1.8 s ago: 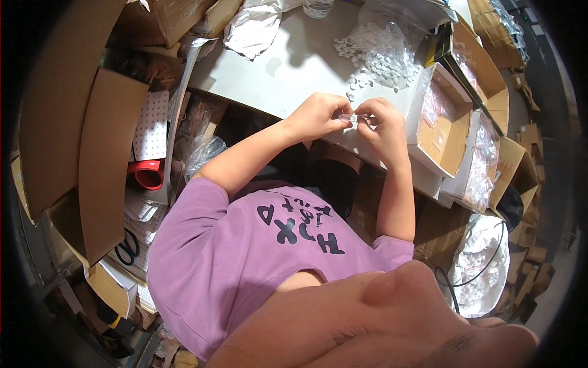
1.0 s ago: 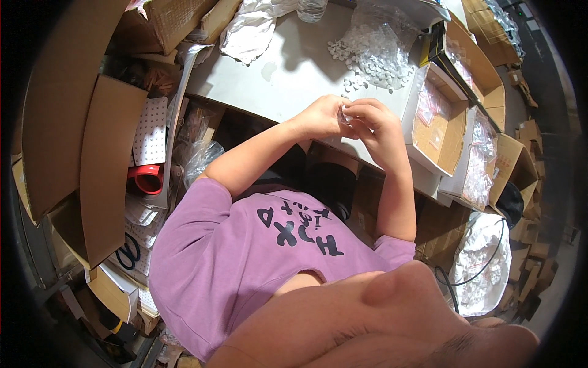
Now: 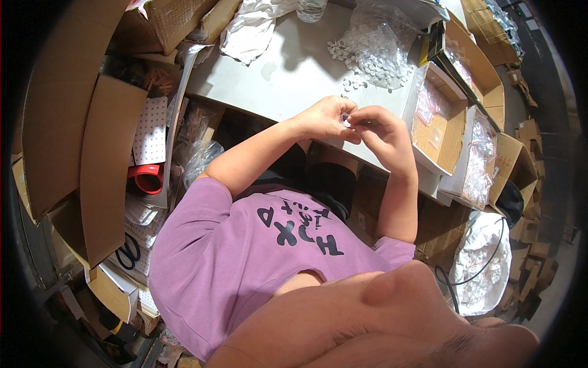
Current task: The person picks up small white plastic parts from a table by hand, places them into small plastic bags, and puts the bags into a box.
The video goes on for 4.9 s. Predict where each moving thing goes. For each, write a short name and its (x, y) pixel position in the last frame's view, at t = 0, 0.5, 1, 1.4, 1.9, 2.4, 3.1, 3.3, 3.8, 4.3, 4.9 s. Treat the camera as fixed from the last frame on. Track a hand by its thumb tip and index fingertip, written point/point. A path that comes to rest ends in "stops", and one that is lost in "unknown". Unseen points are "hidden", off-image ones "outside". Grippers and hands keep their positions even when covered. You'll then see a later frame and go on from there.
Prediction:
small clear zip bag: (346, 121) (349, 128) (366, 133) (364, 152) hidden hidden hidden hidden hidden hidden hidden
small clear zip bag: (435, 137) (435, 137) (435, 137) (435, 137) (435, 137) (434, 137) (346, 124) (336, 116) (326, 102) (319, 98) (326, 110)
handful of small white plastic parts: (347, 123) (356, 129) (365, 135) (364, 153) hidden hidden hidden hidden hidden hidden hidden
left hand: (355, 140)/(360, 128) (359, 151)/(361, 134) (361, 129)/(360, 125) (364, 143)/(362, 139) (366, 144)/(364, 139) (360, 145)/(361, 136) (351, 131)/(354, 114) (340, 119)/(342, 102) (327, 106)/(329, 97) (321, 97)/(325, 92) (327, 105)/(327, 105)
right hand: (358, 129)/(352, 118) (354, 140)/(353, 130) (365, 136)/(373, 132) (372, 152)/(375, 152) (475, 170)/(472, 175) (433, 142)/(434, 130) (354, 118)/(355, 120) (347, 107)/(348, 113) (350, 95)/(349, 96) (361, 107)/(360, 90) (354, 109)/(358, 97)

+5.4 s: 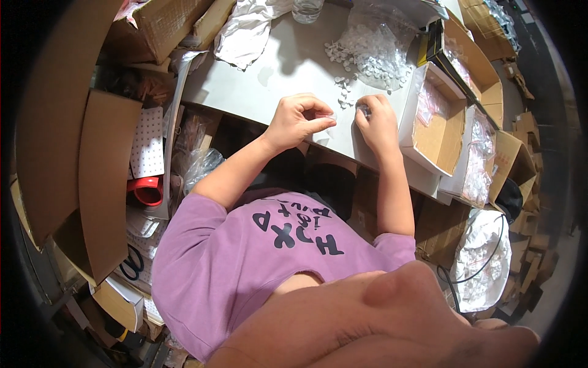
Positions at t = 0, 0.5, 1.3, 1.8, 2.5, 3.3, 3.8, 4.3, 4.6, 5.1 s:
small clear zip bag: (328, 124) (338, 123) (345, 127) (347, 126) (325, 107) (341, 123) (360, 125) (365, 123) (363, 130) (363, 141)
handful of small white plastic parts: (365, 111) (369, 116) (362, 125) (352, 123) (325, 108) (341, 125) (360, 128) (364, 126) (363, 134) (365, 144)
left hand: (331, 121)/(330, 118) (343, 126)/(343, 119) (349, 132)/(349, 120) (353, 133)/(354, 119) (334, 116)/(332, 104) (347, 129)/(346, 116) (356, 132)/(359, 122) (359, 130)/(362, 119) (366, 127)/(368, 120) (362, 136)/(359, 133)
right hand: (360, 111)/(361, 104) (367, 119)/(368, 111) (358, 128)/(354, 118) (363, 124)/(359, 115) (357, 120)/(357, 110) (349, 127)/(349, 119) (371, 123)/(370, 118) (372, 126)/(376, 121) (372, 132)/(375, 126) (374, 142)/(377, 138)

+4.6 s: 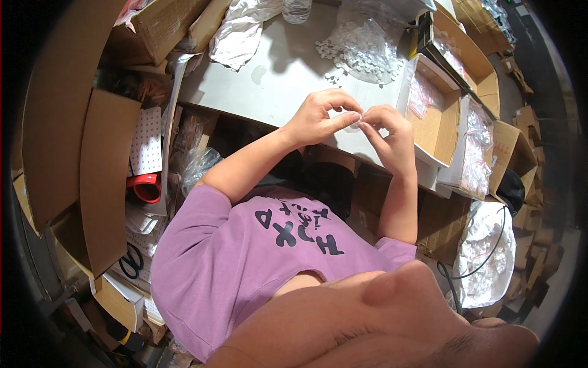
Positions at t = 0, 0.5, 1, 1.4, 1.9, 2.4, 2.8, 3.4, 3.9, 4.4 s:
small clear zip bag: (355, 123) (357, 134) (482, 160) hidden hidden hidden hidden hidden hidden hidden
small clear zip bag: hidden hidden hidden hidden (419, 117) (344, 118) (310, 106) (311, 109) (321, 112) (334, 119)
handful of small white plastic parts: hidden hidden hidden hidden hidden hidden (339, 96) (343, 100) (352, 107) (345, 116)
left hand: (356, 119)/(358, 112) (353, 129)/(350, 126) (342, 124)/(342, 118) (337, 125)/(337, 116) (346, 126)/(347, 117) (342, 116)/(341, 114) (311, 102)/(312, 98) (312, 106)/(314, 101) (324, 112)/(326, 105) (342, 124)/(338, 112)
right hand: (362, 124)/(365, 118) (365, 134)/(368, 130) (481, 155)/(486, 155) (405, 130)/(407, 126) (421, 126)/(421, 125) (357, 120)/(357, 115) (338, 104)/(339, 87) (339, 103)/(341, 94) (350, 108)/(349, 102) (346, 121)/(341, 112)

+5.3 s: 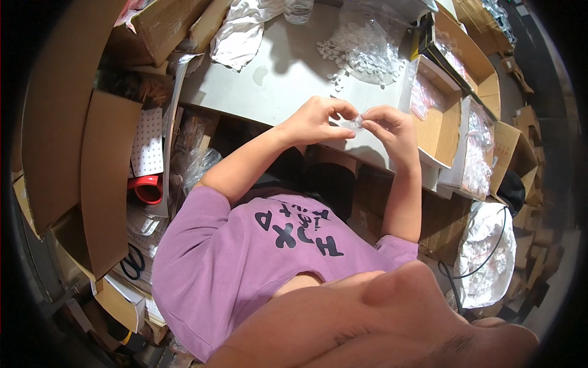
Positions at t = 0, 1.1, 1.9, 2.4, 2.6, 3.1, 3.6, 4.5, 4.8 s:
small clear zip bag: hidden hidden (404, 113) (325, 103) (321, 104) (311, 107) (317, 114) (339, 118) (342, 117)
handful of small white plastic parts: hidden hidden hidden hidden hidden (368, 105) (354, 104) (368, 112) (355, 113)
left hand: (350, 131)/(353, 124) (357, 134)/(359, 124) (363, 131)/(364, 119) (329, 104)/(332, 99) (320, 102)/(326, 96) (314, 101)/(314, 102) (318, 108)/(317, 110) (343, 126)/(344, 113) (345, 124)/(347, 110)
right hand: (361, 125)/(362, 120) (460, 144)/(465, 139) (407, 116)/(405, 114) (381, 90)/(385, 74) (372, 84)/(371, 66) (375, 114)/(367, 90) (353, 108)/(352, 95) (360, 114)/(359, 106) (349, 115)/(347, 108)

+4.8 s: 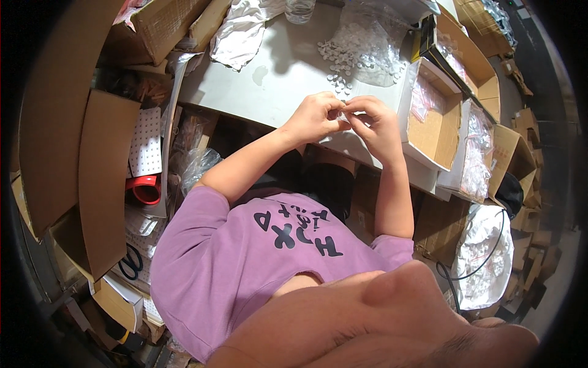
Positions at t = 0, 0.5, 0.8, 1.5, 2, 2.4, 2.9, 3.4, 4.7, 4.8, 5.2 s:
small clear zip bag: (342, 118) (345, 116) (335, 112) (333, 115) (349, 112) (357, 120) (355, 136) (486, 166) hidden hidden hidden
small clear zip bag: hidden hidden hidden hidden hidden hidden hidden hidden (413, 125) (379, 130) (313, 104)
handful of small white plastic parts: (356, 114) (345, 114) (335, 112) (333, 115) (346, 118) (357, 121) (355, 138) hidden hidden hidden hidden
left hand: (345, 126)/(347, 112) (347, 125)/(350, 112) (339, 119)/(339, 107) (341, 130)/(336, 112) (347, 123)/(351, 119) (345, 123)/(346, 121) (360, 123)/(357, 124) (350, 117)/(346, 115) (364, 130)/(365, 120) (371, 133)/(374, 126) (315, 98)/(319, 97)
right hand: (349, 117)/(347, 109) (362, 116)/(354, 107) (356, 119)/(356, 105) (347, 116)/(345, 110) (345, 126)/(347, 117) (366, 117)/(367, 113) (362, 128)/(364, 125) (485, 159)/(488, 157) (414, 124)/(423, 115) (388, 125)/(397, 113) (357, 99)/(358, 85)

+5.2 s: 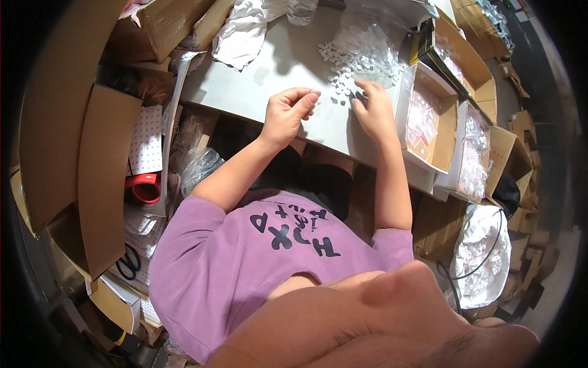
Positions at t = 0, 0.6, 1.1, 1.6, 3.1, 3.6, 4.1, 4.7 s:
small clear zip bag: (312, 105) (302, 125) (318, 126) (340, 125) (343, 131) (354, 131) (357, 136) hidden
handful of small white plastic parts: (356, 93) (348, 110) (348, 114) (354, 117) (344, 129) (354, 132) (357, 137) hidden
left hand: (315, 99)/(319, 98) (306, 107)/(307, 112) (329, 124)/(323, 120) (346, 130)/(342, 118) (345, 137)/(348, 125) (345, 139)/(349, 127) (355, 132)/(355, 130) (353, 131)/(353, 127)
right hand: (356, 100)/(357, 87) (350, 118)/(348, 103) (347, 112)/(346, 108) (354, 117)/(353, 109) (356, 138)/(353, 126) (363, 135)/(367, 132) (364, 140)/(369, 129) (431, 146)/(431, 143)

